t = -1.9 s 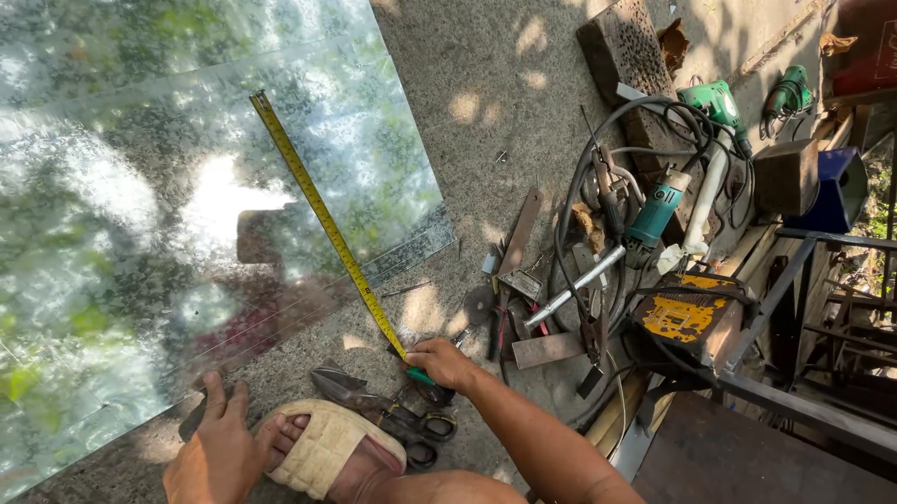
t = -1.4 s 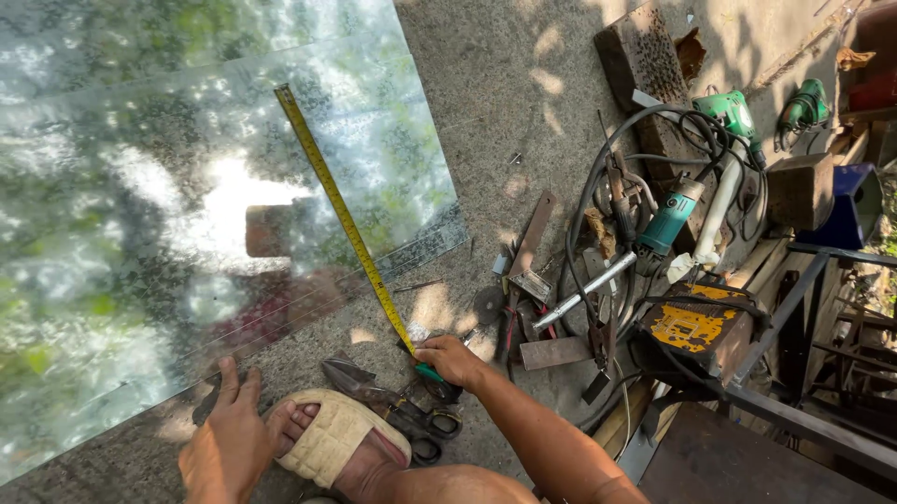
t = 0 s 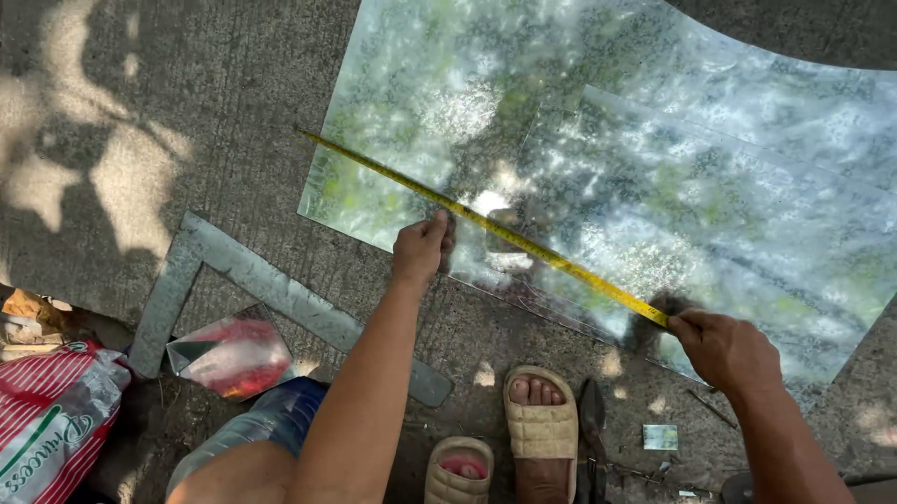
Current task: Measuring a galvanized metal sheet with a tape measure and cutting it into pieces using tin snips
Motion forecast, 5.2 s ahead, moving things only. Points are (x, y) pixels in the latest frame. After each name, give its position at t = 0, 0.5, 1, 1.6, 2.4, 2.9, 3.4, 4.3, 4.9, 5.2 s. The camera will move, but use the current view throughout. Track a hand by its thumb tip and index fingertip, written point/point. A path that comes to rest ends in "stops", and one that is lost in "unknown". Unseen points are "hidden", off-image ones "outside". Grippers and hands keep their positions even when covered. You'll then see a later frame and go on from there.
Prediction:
tape measure with yellow blade: (690, 330) (719, 295) (725, 292) (740, 295) (735, 286) stops
left hand: (443, 215)/(452, 238) (475, 296)/(457, 257) (426, 303)/(357, 271) (432, 305)/(360, 275) (435, 299)/(364, 268) (433, 300)/(365, 267) (433, 296)/(363, 267) (430, 298)/(361, 266) (459, 201)/(449, 204) (501, 182)/(490, 182)
right hand: (675, 320)/(680, 322) (710, 285)/(725, 291) (711, 286)/(730, 294) (716, 288)/(741, 295) (719, 278)/(738, 282) (717, 278)/(732, 279) (724, 279)/(725, 280) stops

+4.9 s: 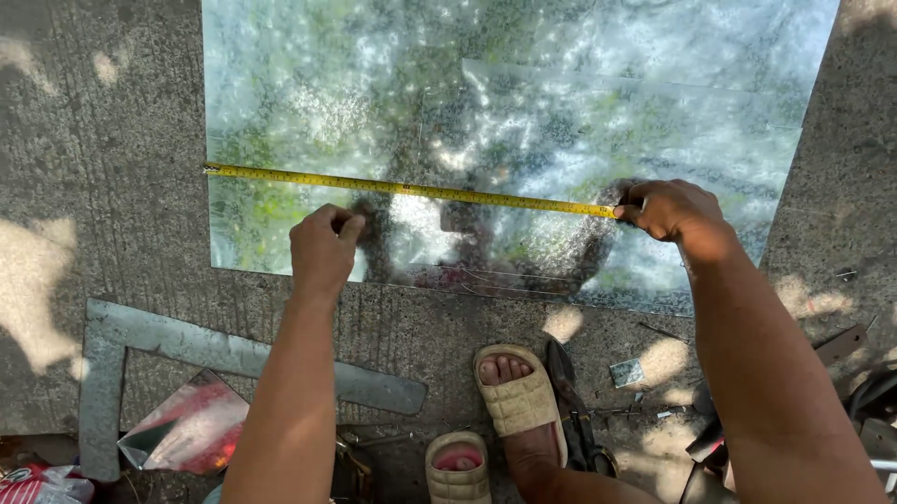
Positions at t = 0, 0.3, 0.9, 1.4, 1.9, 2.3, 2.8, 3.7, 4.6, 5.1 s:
left hand: (356, 214)/(349, 220) (395, 180)/(385, 184) (395, 183)/(376, 183) (377, 302)/(299, 291) (382, 312)/(304, 298) (381, 313)/(303, 299) (380, 314)/(301, 300) stops
right hand: (619, 212)/(624, 210) (624, 211)/(628, 208) (625, 212)/(629, 208) (631, 215)/(640, 217) (633, 214)/(642, 214) (631, 217)/(644, 212) (631, 218)/(643, 214) (624, 212)/(639, 202) (631, 213)/(638, 204) (631, 216)/(642, 213)

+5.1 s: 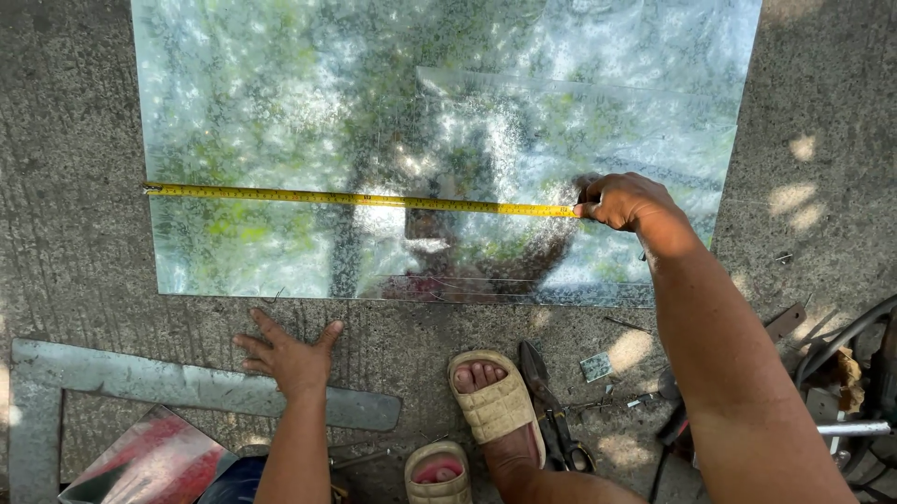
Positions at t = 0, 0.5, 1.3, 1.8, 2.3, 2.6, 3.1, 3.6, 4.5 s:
tape measure with yellow blade: (594, 204) (587, 212) (519, 389) (536, 389) (547, 386) (542, 382) (550, 380) (553, 369) (556, 371)
small galvanized sheet with notched corners: (559, 189) (559, 189) (559, 189) (559, 189) (551, 209) (383, 209) (224, 163) (183, 181) (217, 170)
left hand: (339, 320)/(250, 313) (344, 326)/(255, 318) (380, 305)/(362, 298) (370, 233)/(348, 241) (398, 243)/(383, 270) (228, 336)/(254, 335) (282, 289)/(301, 311) (271, 293)/(288, 297) (308, 294)/(308, 304)
right hand: (579, 209)/(589, 205) (574, 222)/(582, 225) (513, 344)/(504, 351) (534, 348)/(524, 352) (547, 354)/(543, 360) (551, 356)/(545, 361) (555, 348)/(550, 362) (561, 342)/(552, 346) (560, 342)/(550, 347)

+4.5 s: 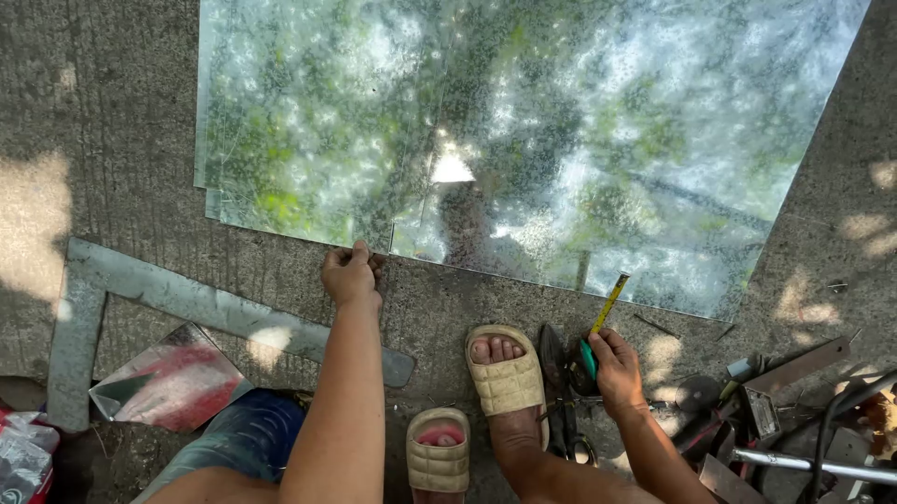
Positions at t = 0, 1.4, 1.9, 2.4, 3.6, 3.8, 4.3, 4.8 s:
tape measure with yellow blade: (586, 364) (582, 367) (579, 362) (581, 363) (704, 428) (684, 415) stops
small galvanized sheet with notched corners: (325, 91) (339, 105) (331, 106) (340, 101) (415, 133) (465, 153) (583, 186) (625, 168)
thin dark scribing nail: (656, 325) (656, 325) (656, 325) (656, 325) (660, 346) (665, 349) (776, 354) (764, 323)
left hand: (358, 242)/(356, 252) (361, 258)/(366, 266) (363, 239)/(362, 254) (370, 240)/(368, 256) (344, 264)/(342, 263) (403, 262)/(402, 251) (433, 250)/(420, 247) (373, 264)/(377, 260)
right hand: (595, 337)/(583, 340) (586, 336)/(577, 337) (580, 334)/(573, 335) (583, 334)/(576, 334) (669, 368)/(684, 346) (675, 357)/(687, 358) (767, 345)/(779, 347) (747, 319)/(755, 325)

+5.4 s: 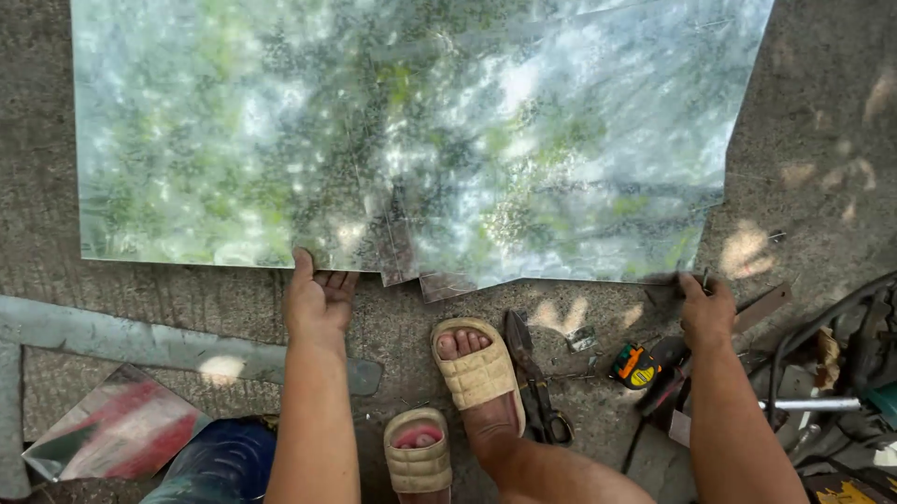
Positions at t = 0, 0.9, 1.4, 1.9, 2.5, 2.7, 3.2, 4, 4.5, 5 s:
small galvanized sheet with notched corners: (554, 161) (441, 167) (426, 156) (428, 173) (422, 175) (419, 182) (427, 178) (428, 171) (424, 172) (458, 169)
large galvanized sheet with a curved edge: (399, 105) (316, 133) (392, 28) stops
thin dark scribing nail: (705, 279) (688, 191) (644, 155) (677, 216) (670, 233) (671, 231) (673, 227) (665, 225) (656, 223) hidden
left hand: (294, 254)/(316, 249) (264, 317)/(273, 325) (303, 297)/(295, 306) (278, 274)/(265, 278) (274, 258)/(263, 268) (274, 263)/(265, 274) (270, 257)/(260, 267) (269, 248)/(255, 265) (267, 251)/(258, 264) (278, 246)/(263, 253)
right hand: (688, 276)/(695, 280) (661, 193)/(674, 190) (638, 158)/(651, 156) (659, 222)/(653, 230) (648, 241)/(650, 249) (645, 238)/(650, 251) (645, 233)/(650, 242) (645, 227)/(649, 241) (644, 220)/(646, 233) (635, 218)/(650, 221)

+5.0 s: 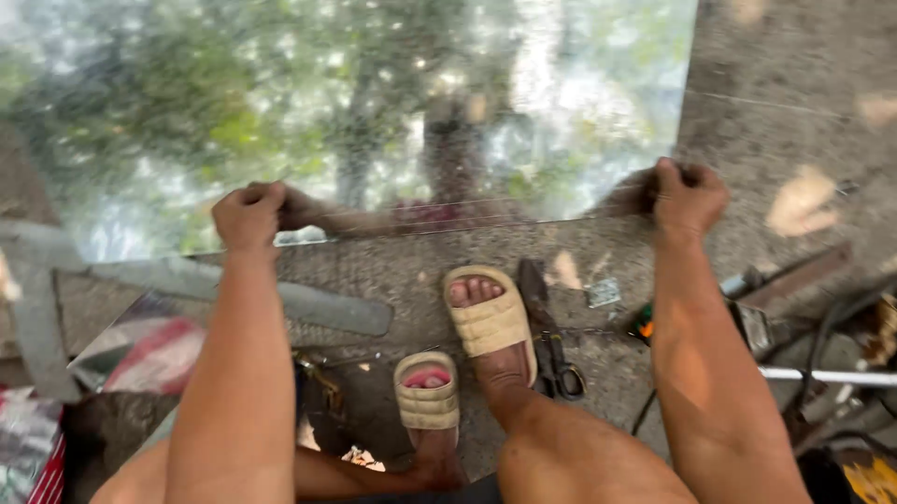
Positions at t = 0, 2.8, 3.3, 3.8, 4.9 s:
small galvanized sheet with notched corners: (469, 105) (430, 149) (415, 139) (401, 162) (467, 101)
thin dark scribing nail: hidden (694, 156) (686, 153) (680, 173) (720, 130)
right hand: (666, 162)/(685, 166) (660, 170)/(688, 180) (650, 168)/(677, 177) (643, 189)/(670, 197) (684, 146)/(704, 154)

